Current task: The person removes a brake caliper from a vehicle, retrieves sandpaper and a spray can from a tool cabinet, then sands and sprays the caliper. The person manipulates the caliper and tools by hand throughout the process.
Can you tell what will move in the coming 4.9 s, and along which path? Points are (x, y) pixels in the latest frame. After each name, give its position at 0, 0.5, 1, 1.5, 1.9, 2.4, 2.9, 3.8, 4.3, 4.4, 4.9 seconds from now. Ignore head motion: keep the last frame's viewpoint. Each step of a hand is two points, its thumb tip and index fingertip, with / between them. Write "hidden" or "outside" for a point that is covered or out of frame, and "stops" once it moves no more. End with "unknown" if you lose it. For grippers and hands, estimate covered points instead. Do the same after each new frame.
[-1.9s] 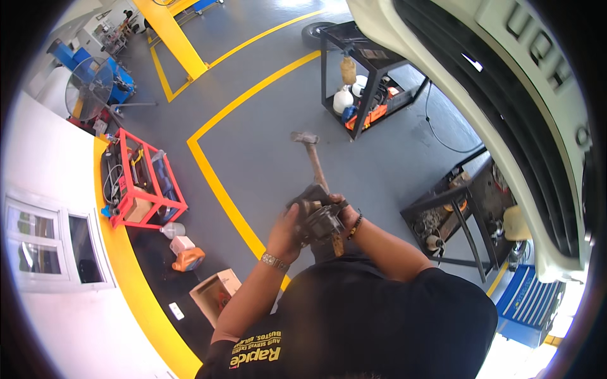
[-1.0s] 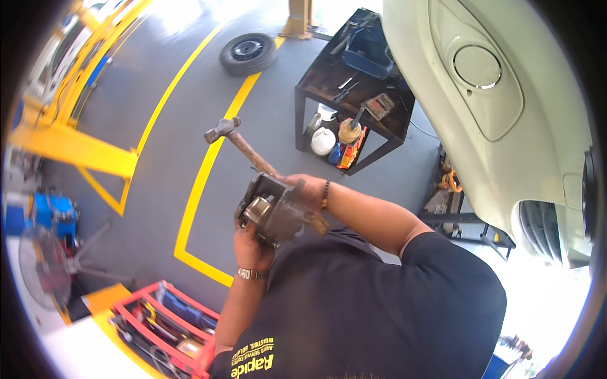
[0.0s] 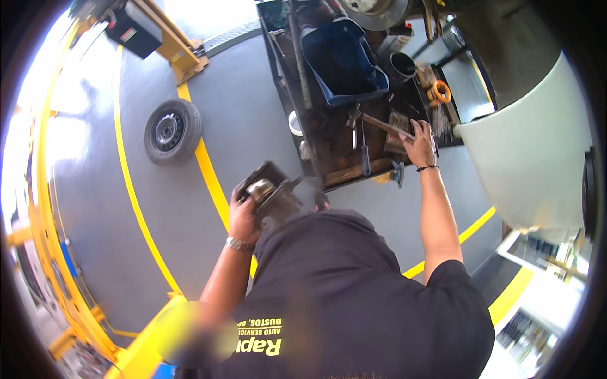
wooden-handled ball-peen hammer: (382, 125) (395, 133) stops
dark metal brake caliper: (269, 192) (334, 160) (341, 161) (339, 157) (344, 160) stops
hollow metal caliper piston: (260, 189) (336, 155) (355, 160) (358, 156) (390, 156) (382, 152) stops
left hand: (256, 195)/(251, 180) (330, 152)/(331, 140) (340, 150)/(340, 134) (324, 132)/(317, 129) (298, 125)/(303, 114) (227, 159)/(223, 163) (240, 167)/(238, 172) (254, 196)/(256, 198) (254, 187)/(254, 187) (258, 180)/(257, 179) (263, 310)/(301, 321)
right hand: (400, 134)/(412, 121) (332, 186)/(358, 160) (345, 160)/(354, 161) (362, 157)/(367, 160) (393, 160)/(398, 165) (393, 174)/(399, 180) (324, 224)/(321, 227) (360, 186)/(352, 187) (331, 179)/(332, 174) (333, 179)/(333, 176) (343, 194)/(346, 190)

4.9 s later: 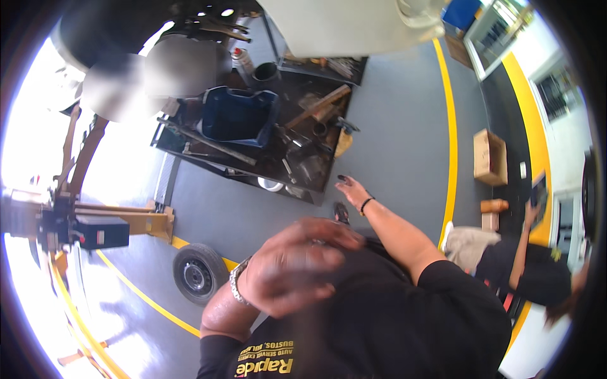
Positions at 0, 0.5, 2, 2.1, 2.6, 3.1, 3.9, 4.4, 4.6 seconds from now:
left hand: (323, 288)/(337, 260) (456, 335)/(515, 318) (434, 49)/(430, 49) (434, 51)/(430, 50) (406, 19)/(402, 22) outside outside outside outside
right hand: (335, 182)/(335, 179) (418, 272)/(421, 276) (483, 156)/(482, 162) (478, 138)/(479, 145) (434, 21)/(434, 23) (436, 31)/(438, 35) outside outside outside

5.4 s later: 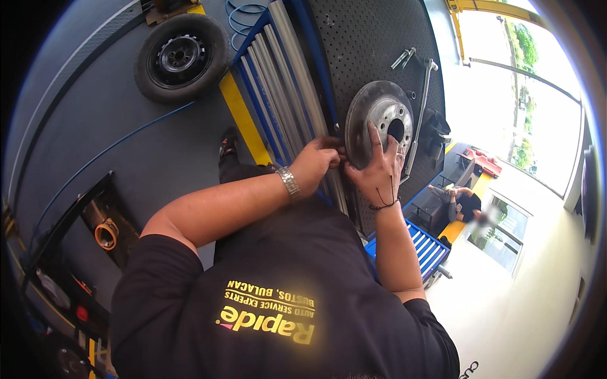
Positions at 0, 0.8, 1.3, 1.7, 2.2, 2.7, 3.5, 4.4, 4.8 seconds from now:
black perforated rubber mat: (379, 104) (402, 153) (404, 140) stops
loose silver brake disc: (381, 128) (428, 133) (392, 129) (389, 134) stops
blue tool cabinet drawer with silver handle: (263, 112) (263, 112) (263, 112) (263, 112) (263, 112) (263, 112) (263, 127) (207, 155) (207, 155)
dark gray sandpaper sheet: hidden hidden hidden hidden hidden hidden hidden (246, 140) (228, 173)
left hand: (336, 158)/(342, 142) (356, 201)/(368, 190) (306, 115)/(311, 101) (260, 148)/(259, 139) (245, 165)/(239, 158) (279, 210)/(273, 204) (276, 147)/(275, 148) (252, 153)/(241, 148) (220, 184)/(219, 175)
right hand: (352, 165)/(373, 122) (427, 168)/(435, 118) (365, 163)/(392, 120) (443, 147)/(452, 143) (432, 156)/(440, 148) (438, 178)/(432, 168) (418, 208)/(421, 198) (408, 205)/(420, 194) (408, 203)/(418, 193)

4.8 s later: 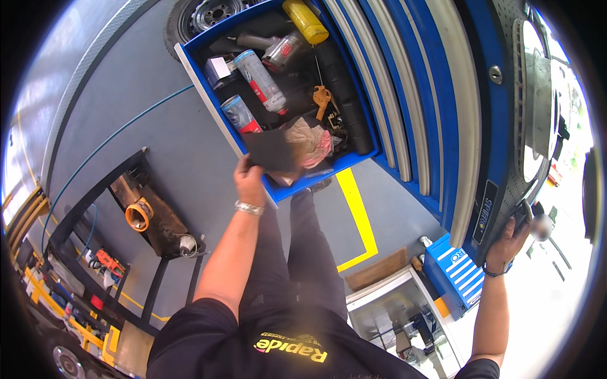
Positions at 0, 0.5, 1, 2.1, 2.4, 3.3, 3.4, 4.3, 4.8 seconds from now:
dark gray sandpaper sheet: (269, 151) (255, 148) (226, 244) (229, 375) (218, 377) (159, 366) (157, 365) (124, 362) (100, 347)
left hand: (258, 164)/(256, 153) (250, 165)/(250, 157) (229, 261)/(224, 248) (232, 378)/(228, 374) outside/(218, 376) (162, 369)/(163, 367) (158, 367)/(160, 366) (127, 361)/(126, 362) (102, 346)/(101, 348)
right hand: (513, 218)/(522, 204) (506, 212)/(520, 196) (476, 218)/(496, 193) (226, 377)/(224, 372) (213, 378)/(212, 374) (156, 366)/(156, 363) (153, 365)/(153, 362) (124, 363)/(124, 363) (102, 350)/(101, 349)

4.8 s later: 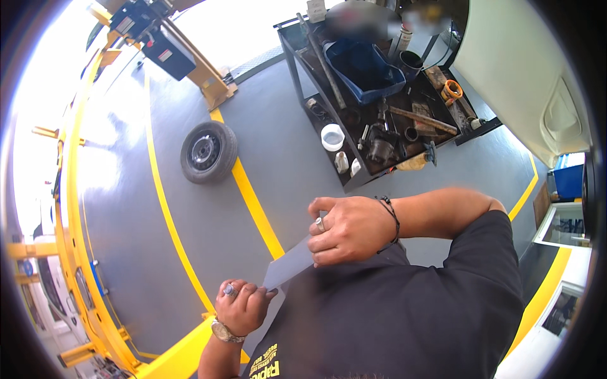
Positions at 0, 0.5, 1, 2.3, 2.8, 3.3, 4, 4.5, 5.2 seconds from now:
dark gray sandpaper sheet: (290, 263) (226, 96) (261, 19) (328, 30) (344, 29) (337, 36) (339, 33) (335, 31) (335, 31)
small piece of gray sandpaper: hidden hidden hidden hidden hidden hidden hidden (368, 125) (324, 73)
left hand: (270, 288)/(262, 292) (221, 124)/(221, 110) (246, 40)/(251, 35) (321, 33)/(325, 32) (333, 45)/(335, 40) (336, 52)/(335, 46) (340, 46)/(344, 40) (314, 68)/(314, 66) (326, 68)/(331, 68)
right hand: (326, 260)/(327, 253) (247, 121)/(245, 117) (273, 37)/(273, 36) (295, 93)/(299, 98) (392, 134)/(398, 144) (388, 128)/(392, 136) (386, 111)/(389, 117) (387, 119)/(384, 116) (330, 75)/(330, 77)

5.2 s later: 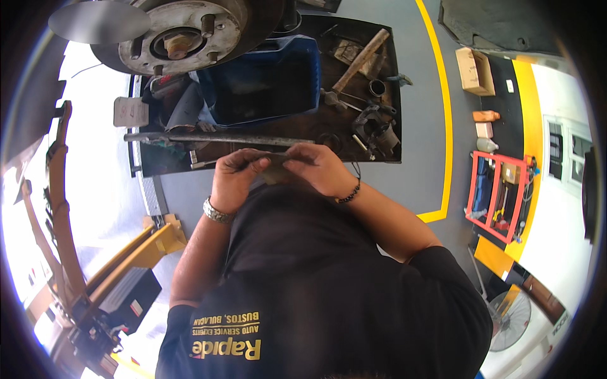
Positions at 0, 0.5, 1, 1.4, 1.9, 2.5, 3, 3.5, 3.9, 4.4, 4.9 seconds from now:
dark metal brake caliper: (376, 129) (376, 129) (372, 128) (372, 126) (361, 129) (361, 130) (362, 128) (370, 129) stops
small piece of gray sandpaper: (276, 169) (351, 188) (428, 147) (424, 131) (388, 133) (367, 137) hidden hidden hidden hidden hidden
left hand: (267, 162)/(269, 154) (310, 196)/(313, 174) (361, 125)/(348, 118) (354, 124)/(352, 110) (337, 133)/(333, 118) (345, 137)/(335, 118) (342, 134)/(334, 117) (350, 136)/(342, 119) (351, 133)/(344, 118) stops
right hand: (285, 164)/(281, 161) (364, 194)/(356, 185) (433, 153)/(431, 136) (429, 131)/(423, 116) (395, 136)/(394, 126) (365, 141)/(365, 137) (362, 138)/(364, 136) (369, 147)/(374, 142) (368, 144)/(374, 144) (368, 147)/(375, 143) (369, 141)/(374, 140)

